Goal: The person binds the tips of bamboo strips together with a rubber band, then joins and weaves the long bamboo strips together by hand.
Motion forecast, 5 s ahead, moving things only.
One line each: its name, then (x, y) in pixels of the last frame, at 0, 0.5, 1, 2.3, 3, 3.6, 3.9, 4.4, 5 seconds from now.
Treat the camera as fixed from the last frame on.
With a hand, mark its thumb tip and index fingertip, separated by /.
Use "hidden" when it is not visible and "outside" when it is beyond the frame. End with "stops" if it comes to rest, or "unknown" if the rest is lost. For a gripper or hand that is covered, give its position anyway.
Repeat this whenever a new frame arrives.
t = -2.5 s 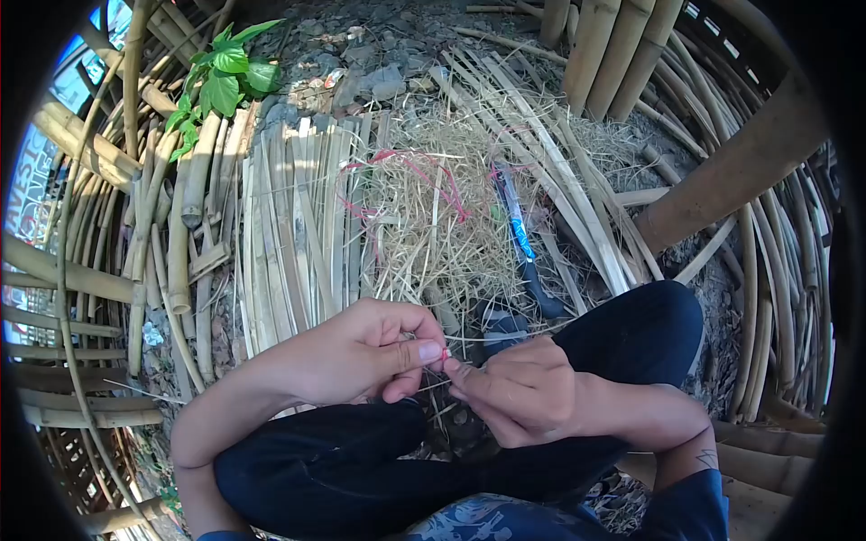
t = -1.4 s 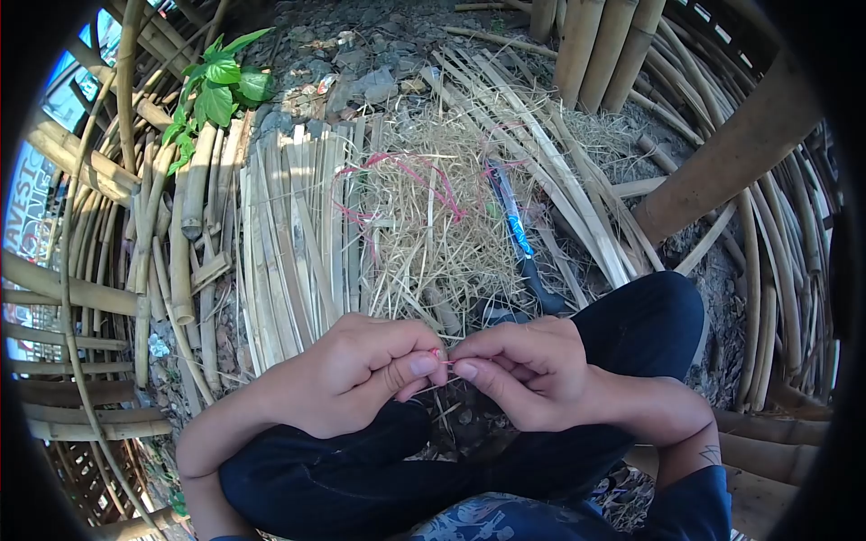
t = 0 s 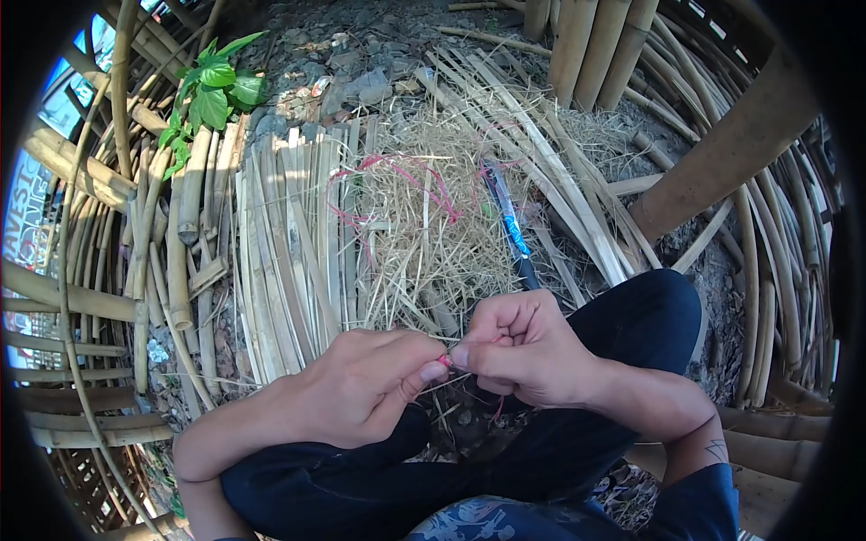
thin long bamboo strips: (436, 362) (416, 353) (420, 341) (440, 341) (432, 342) (442, 351) (444, 353) (441, 366) (440, 371)
pink binding string: (447, 360) (428, 350) (429, 337) (453, 338) (442, 339) (452, 351) (454, 353) (451, 364) (450, 369)
left hand: (438, 373)/(437, 369) (423, 365)/(427, 358) (424, 352)/(429, 341) (424, 353)/(442, 330) (432, 345)/(439, 332) (441, 365)/(443, 355) (444, 366)/(448, 359) (443, 372)/(445, 364) (413, 371)/(444, 362)
right hand: (459, 352)/(472, 361) (448, 348)/(472, 362) (451, 356)/(436, 317) (465, 340)/(466, 347) (468, 376)/(461, 355) (480, 361)/(476, 344) (474, 358)/(473, 346) (465, 357)/(471, 360) (470, 361)/(491, 362)

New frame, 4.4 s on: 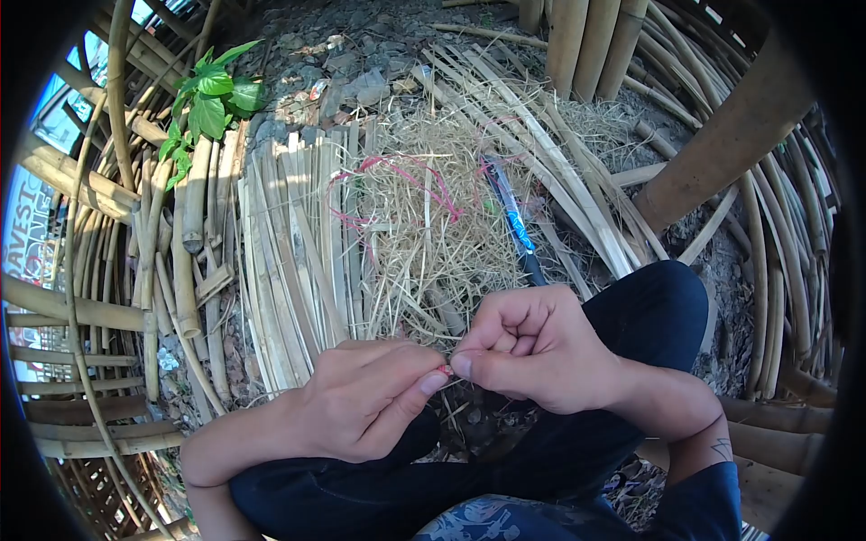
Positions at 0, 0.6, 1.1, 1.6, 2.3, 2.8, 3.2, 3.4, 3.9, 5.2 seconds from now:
thin long bamboo strips: (437, 371) (437, 375) (439, 362) (439, 350) (437, 360) (434, 364) (436, 371) (437, 379) (439, 378) (443, 335)
pink binding string: (447, 369) (446, 374) (450, 362) (449, 348) (446, 359) (444, 362) (446, 374) (446, 381) (448, 380) (454, 333)
left hand: (439, 378)/(441, 368) (410, 376)/(440, 367) (430, 360)/(445, 346) (422, 357)/(432, 345) (438, 378)/(423, 383) (409, 385)/(437, 372) (410, 394)/(434, 380) (416, 398)/(440, 385) (415, 370)/(430, 385) (417, 332)/(431, 336)
right hand: (460, 362)/(467, 365) (465, 366)/(487, 367) (462, 358)/(489, 362) (467, 340)/(455, 341) (466, 360)/(454, 360) (463, 358)/(449, 367) (464, 372)/(455, 372) (464, 377)/(461, 376) (456, 377)/(478, 376) (470, 392)/(457, 365)

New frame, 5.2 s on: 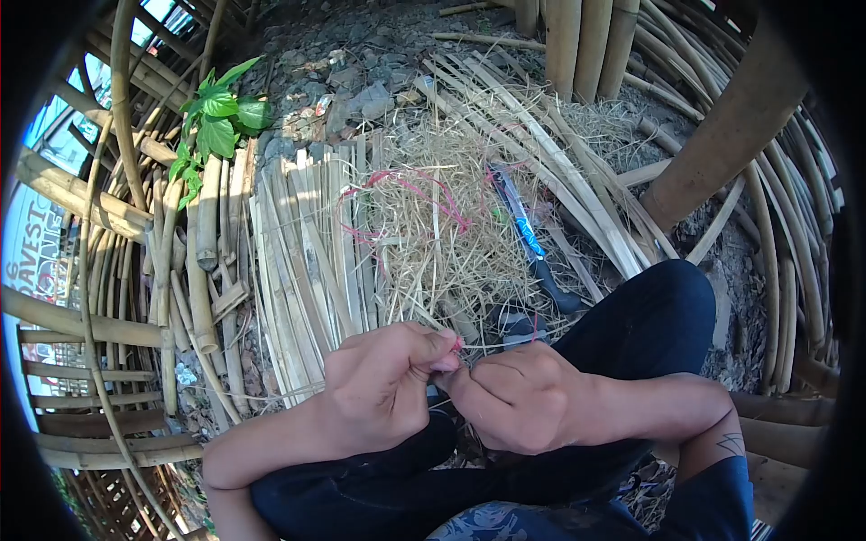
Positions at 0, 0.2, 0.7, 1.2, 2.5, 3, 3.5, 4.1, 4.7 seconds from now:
thin long bamboo strips: (447, 348) (449, 342) (454, 377) (433, 368) (436, 358) (440, 378) (434, 369) (435, 394) (419, 354)
pink binding string: (457, 345) (460, 340) (468, 376) (445, 368) (449, 355) (455, 374) (446, 365) (450, 389) (434, 347)
left hand: (422, 345)/(435, 349) (420, 348)/(436, 348) (422, 387)/(444, 384) (406, 378)/(423, 371) (425, 355)/(429, 356) (427, 380)/(428, 383) (419, 376)/(420, 378) (414, 404)/(431, 403) (421, 355)/(429, 353)
right hand: (475, 401)/(461, 376) (480, 398)/(476, 376) (465, 353)/(462, 366) (476, 391)/(475, 387) (467, 401)/(457, 393) (459, 354)/(449, 362) (446, 395)/(447, 392) (451, 381)/(448, 379) (445, 400)/(431, 388)

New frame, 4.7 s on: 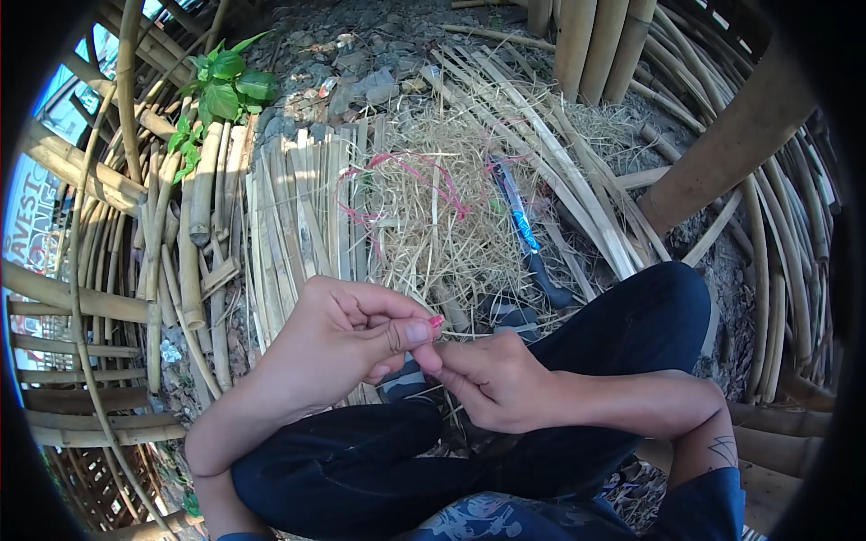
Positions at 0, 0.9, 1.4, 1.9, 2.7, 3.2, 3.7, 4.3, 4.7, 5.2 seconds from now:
thin long bamboo strips: (422, 327) (433, 335) (448, 371) (438, 339) (445, 340) (422, 337) (425, 338) (430, 319) (433, 320) (429, 309)
pink binding string: (436, 322) (449, 329) (462, 368) (450, 335) (455, 337) (432, 331) (434, 333) (448, 315) (478, 278) (473, 294)
left hand: (426, 327)/(433, 327) (407, 346)/(421, 326) (428, 371)/(438, 361) (438, 338)/(441, 329) (446, 342)/(444, 337) (432, 339)/(434, 344) (432, 337)/(428, 333) (435, 320)/(432, 317) (439, 320)/(434, 316) (437, 308)/(444, 302)
right hand: (443, 379)/(429, 366) (484, 365)/(468, 339) (455, 346)/(445, 343) (458, 341)/(448, 331) (450, 361)/(457, 348) (456, 351)/(460, 335) (450, 351)/(456, 334) (469, 311)/(458, 331) (539, 234)/(533, 255) (529, 250)/(527, 266)

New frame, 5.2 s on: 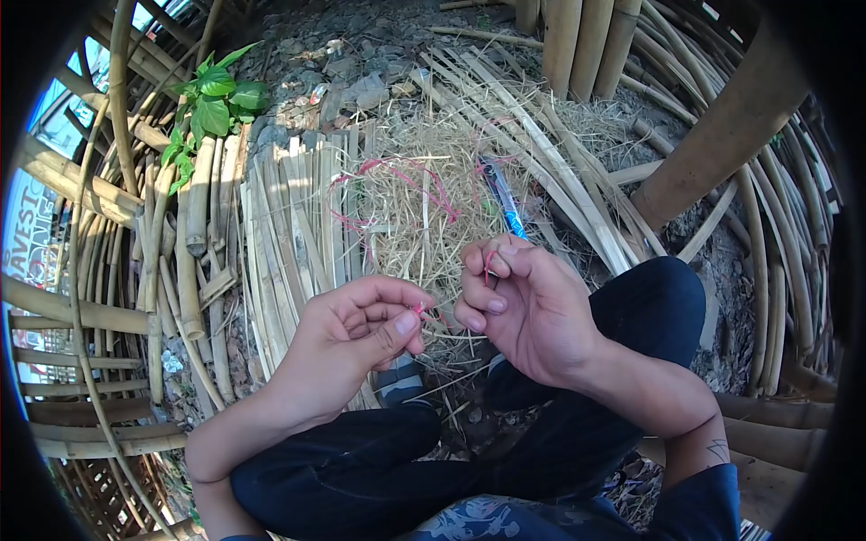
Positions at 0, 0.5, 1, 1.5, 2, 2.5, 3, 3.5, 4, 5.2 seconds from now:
thin long bamboo strips: (410, 316) (378, 311) (379, 334) (413, 356) (404, 316) (396, 317) (407, 315) (408, 314) (404, 302) (413, 301)
pink binding string: (453, 300) (448, 308) (408, 327) (423, 355) (418, 308) (417, 307) (485, 245) (504, 248) (514, 261) (494, 253)
left hand: (417, 315)/(426, 309) (389, 310)/(404, 304) (376, 324)/(385, 327) (409, 363)/(420, 358) (406, 322)/(416, 315) (407, 313)/(412, 320) (377, 361)/(374, 347) (377, 345)/(374, 338) (370, 322)/(370, 313) (400, 322)/(400, 315)
right hand: (508, 254)/(507, 271) (531, 229)/(530, 238) (442, 326)/(440, 326) (435, 357)/(436, 352) (417, 363)/(417, 348) (367, 359)/(365, 351) (421, 305)/(419, 309) (428, 301)/(432, 308) (433, 310)/(430, 309) (410, 343)/(409, 326)

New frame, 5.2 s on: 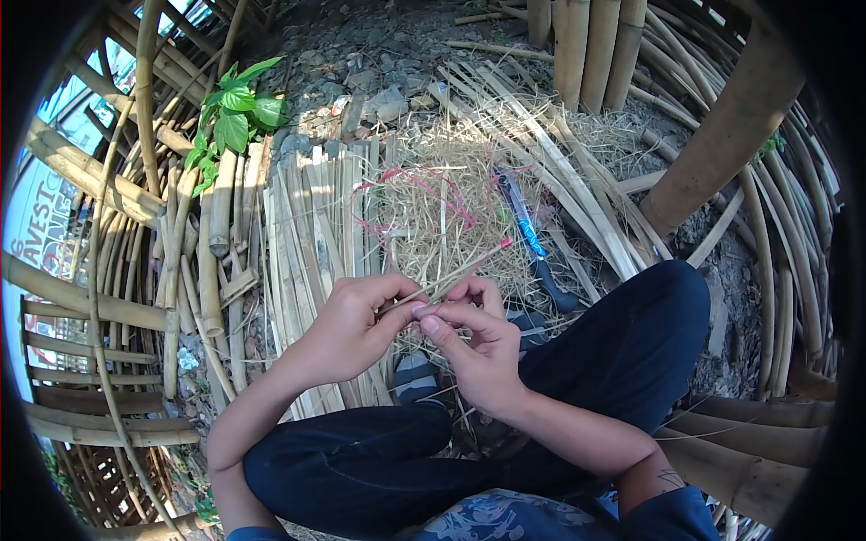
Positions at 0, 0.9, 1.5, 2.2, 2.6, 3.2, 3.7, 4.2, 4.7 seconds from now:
thin long bamboo strips: (430, 288) (430, 295) (429, 301) (448, 316) (457, 311) (487, 316) (481, 312) (408, 269) (403, 274)
pink binding string: (502, 246) (483, 265) (478, 274) (515, 277) (515, 284) (514, 294) (510, 290) (484, 268) (413, 300)
left hand: (418, 307)/(418, 301) (421, 312)/(424, 312) (425, 314)/(425, 313) (433, 331)/(440, 327) (444, 314)/(454, 288) (491, 317)/(495, 311) (480, 319)/(483, 314) (405, 278)/(412, 271) (402, 284)/(407, 281)
right hand: (426, 326)/(426, 311) (451, 312)/(443, 292) (444, 298)/(444, 294) (546, 218)/(532, 217) (561, 216)/(551, 207) (551, 212)/(546, 208) (545, 197)/(532, 195) (557, 292)/(535, 298) (453, 359)/(458, 344)

